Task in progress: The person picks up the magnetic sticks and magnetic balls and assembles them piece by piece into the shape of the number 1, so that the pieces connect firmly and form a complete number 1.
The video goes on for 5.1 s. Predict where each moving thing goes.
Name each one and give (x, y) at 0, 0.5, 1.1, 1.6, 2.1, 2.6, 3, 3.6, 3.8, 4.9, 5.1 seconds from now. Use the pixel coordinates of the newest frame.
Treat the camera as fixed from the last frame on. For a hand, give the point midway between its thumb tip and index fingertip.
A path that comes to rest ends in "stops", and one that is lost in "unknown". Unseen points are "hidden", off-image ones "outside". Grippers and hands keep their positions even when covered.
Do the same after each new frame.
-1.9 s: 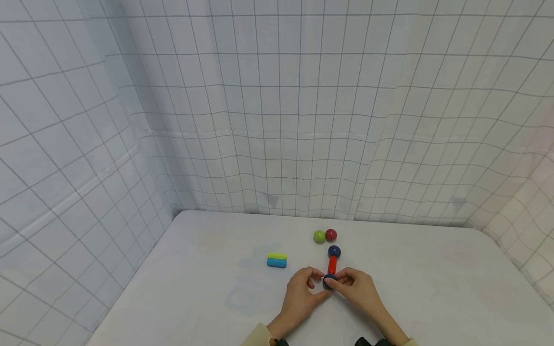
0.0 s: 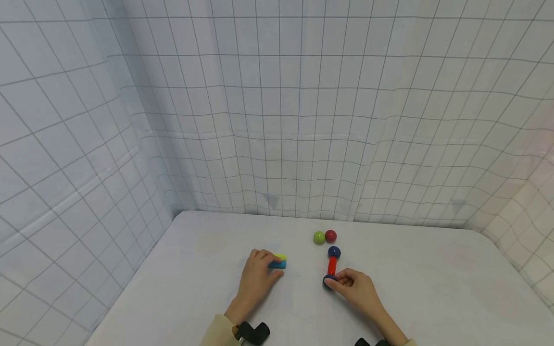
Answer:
light blue magnetic stick: (278, 264) (278, 267) (280, 270) (283, 274) (295, 287) (304, 296) (309, 300) (314, 299) (314, 300) (321, 302) (322, 302)
left hand: (273, 268) (273, 267) (275, 270) (278, 275) (290, 290) (299, 298) (302, 300) (307, 300) (307, 300) (315, 300) (316, 299)

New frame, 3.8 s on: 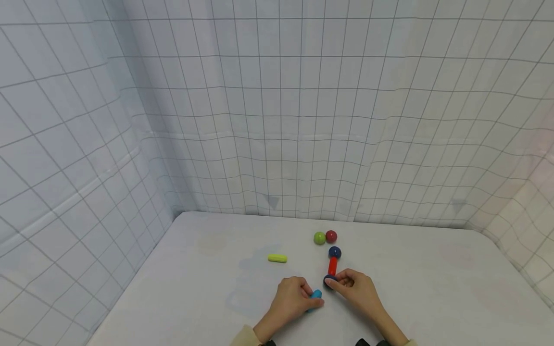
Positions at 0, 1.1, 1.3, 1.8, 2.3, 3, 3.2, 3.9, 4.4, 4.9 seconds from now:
light blue magnetic stick: (314, 300) (321, 303) (322, 302) (324, 300) stops
left hand: (308, 300) (316, 300) (317, 299) (318, 298) (319, 297) (320, 297) (320, 297) (320, 296) (320, 296) (316, 294)

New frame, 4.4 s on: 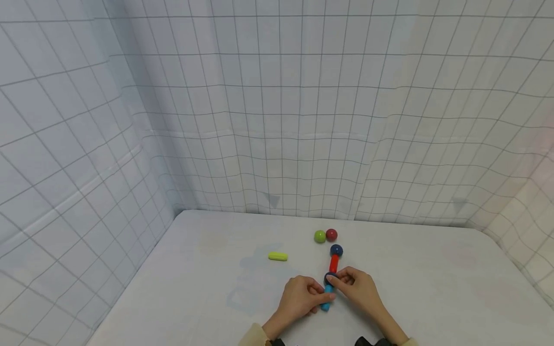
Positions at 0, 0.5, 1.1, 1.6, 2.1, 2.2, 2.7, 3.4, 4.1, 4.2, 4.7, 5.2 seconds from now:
left hand: (320, 295) (316, 293) (309, 270) (308, 249) (310, 235) (311, 234) (313, 232) (314, 232) (314, 234) (314, 234) (313, 238) (313, 241)

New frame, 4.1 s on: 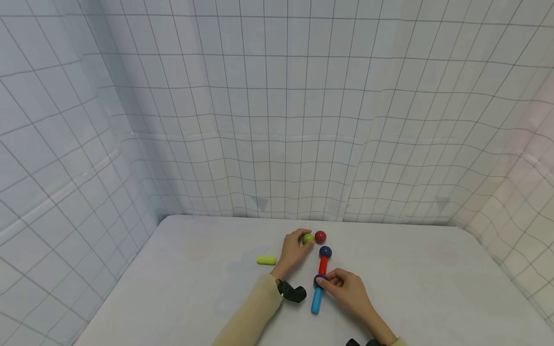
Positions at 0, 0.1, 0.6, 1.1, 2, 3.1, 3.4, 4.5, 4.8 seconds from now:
green magnetic ball: (308, 239) (308, 239) (307, 242) (307, 246) (307, 255) (300, 278) (301, 284) (302, 301) (304, 304)
left hand: (303, 236) (303, 236) (302, 240) (303, 243) (302, 254) (296, 276) (296, 283) (299, 301) (300, 304)

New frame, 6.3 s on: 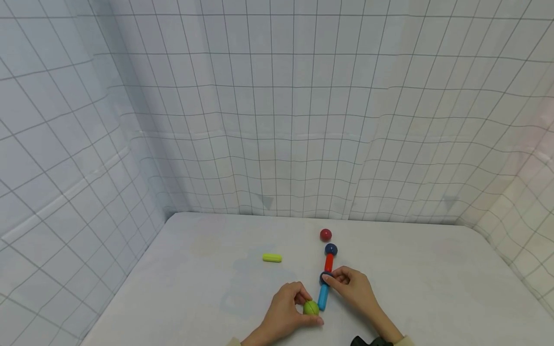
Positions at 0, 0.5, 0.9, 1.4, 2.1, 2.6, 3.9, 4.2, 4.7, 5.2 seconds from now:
green magnetic ball: (311, 309) (311, 311) (313, 312) (314, 312) (315, 313) (316, 313) (317, 313) (319, 314) stops

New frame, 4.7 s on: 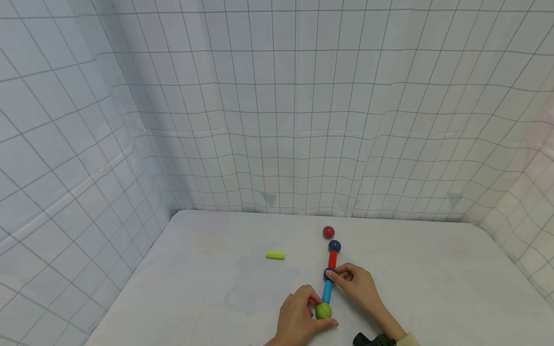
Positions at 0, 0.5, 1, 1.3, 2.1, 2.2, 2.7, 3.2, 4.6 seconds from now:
left hand: (319, 311) (321, 311) (322, 311) (324, 310) (327, 309) (328, 309) (329, 308) (327, 304) (273, 255)

